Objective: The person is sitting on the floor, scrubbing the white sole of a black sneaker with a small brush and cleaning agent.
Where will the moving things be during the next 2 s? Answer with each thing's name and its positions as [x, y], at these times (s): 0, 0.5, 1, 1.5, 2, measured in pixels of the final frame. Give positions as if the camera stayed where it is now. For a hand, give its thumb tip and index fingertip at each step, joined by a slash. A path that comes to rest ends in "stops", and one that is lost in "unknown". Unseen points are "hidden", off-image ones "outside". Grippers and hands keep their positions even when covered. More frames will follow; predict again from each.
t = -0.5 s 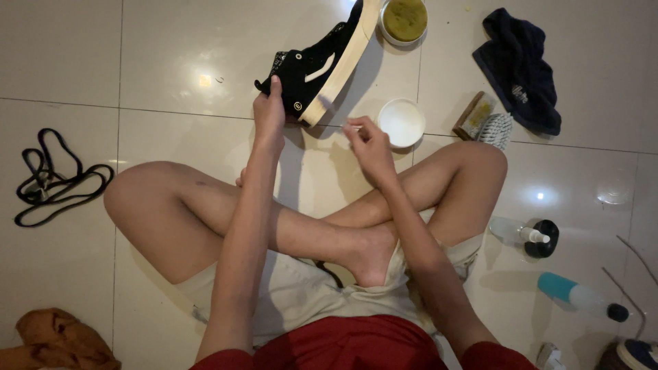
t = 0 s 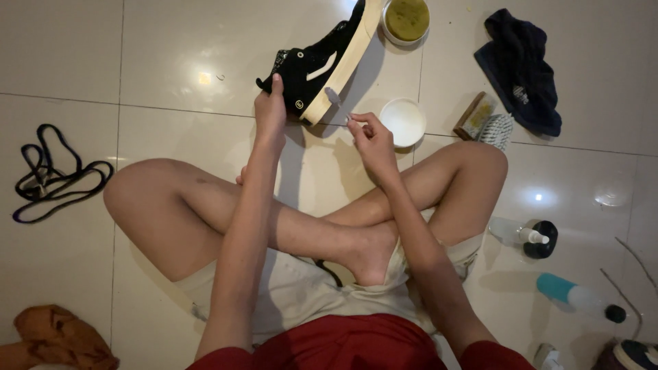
small toothbrush: [347, 115] [345, 117] [337, 127] [336, 129] [349, 115]
right hand: [352, 124]/[348, 121] [349, 126]/[345, 124] [339, 136]/[338, 132] [338, 137]/[336, 133] [354, 125]/[350, 121]

